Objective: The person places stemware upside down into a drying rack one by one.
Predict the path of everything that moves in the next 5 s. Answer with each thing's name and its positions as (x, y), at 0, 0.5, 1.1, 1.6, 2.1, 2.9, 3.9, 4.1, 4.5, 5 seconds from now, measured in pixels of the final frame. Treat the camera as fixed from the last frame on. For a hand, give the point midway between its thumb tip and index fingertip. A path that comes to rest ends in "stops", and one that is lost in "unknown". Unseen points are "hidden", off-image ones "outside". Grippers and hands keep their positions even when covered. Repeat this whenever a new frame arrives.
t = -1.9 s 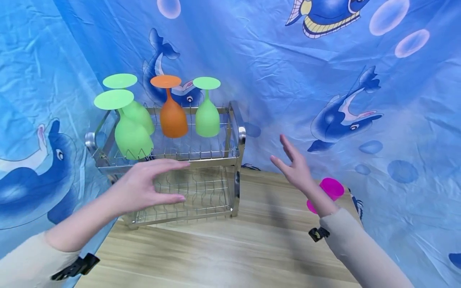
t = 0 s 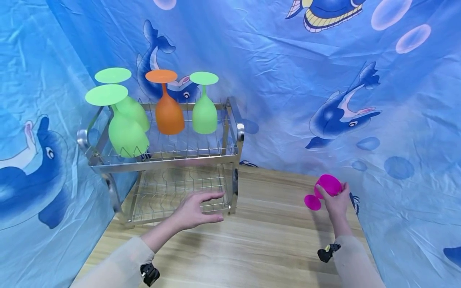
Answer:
pink plastic wine glass: (325, 190) (323, 189) (293, 194) (269, 200) (261, 198) (252, 195) (244, 196) (244, 198) (250, 197) (258, 193)
left hand: (219, 207) (218, 210) (223, 212) (236, 209) (242, 211) (235, 208) (226, 205) (227, 204) (221, 199) (219, 227)
right hand: (332, 185) (327, 184) (299, 190) (279, 194) (270, 192) (266, 190) (254, 195) (256, 195) (265, 196) (274, 193)

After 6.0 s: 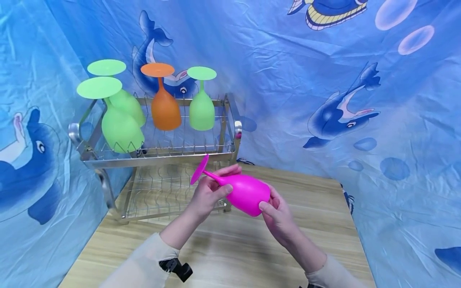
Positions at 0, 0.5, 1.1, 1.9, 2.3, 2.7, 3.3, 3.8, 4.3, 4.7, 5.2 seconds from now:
pink plastic wine glass: (238, 190) (235, 188) (229, 185) (192, 134) (171, 102) (168, 106) (167, 114) (166, 123) stops
left hand: (233, 176) (232, 172) (227, 169) (196, 121) (175, 91) (169, 93) (170, 107) (170, 116) (171, 115) (167, 113) (152, 120)
right hand: (253, 195) (248, 195) (241, 195) (243, 135) (233, 124) stops

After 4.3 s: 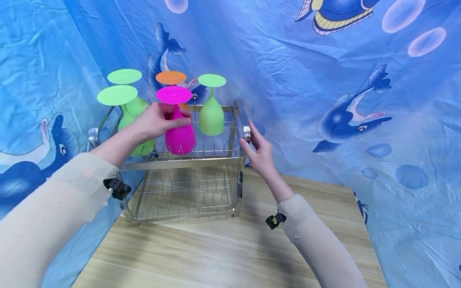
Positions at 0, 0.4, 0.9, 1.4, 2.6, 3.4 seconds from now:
left hand: (184, 119) (180, 117) (167, 123) (173, 151) (191, 197) (180, 204)
right hand: (241, 129) (242, 128) (242, 128) (248, 131) (323, 203) (318, 224)

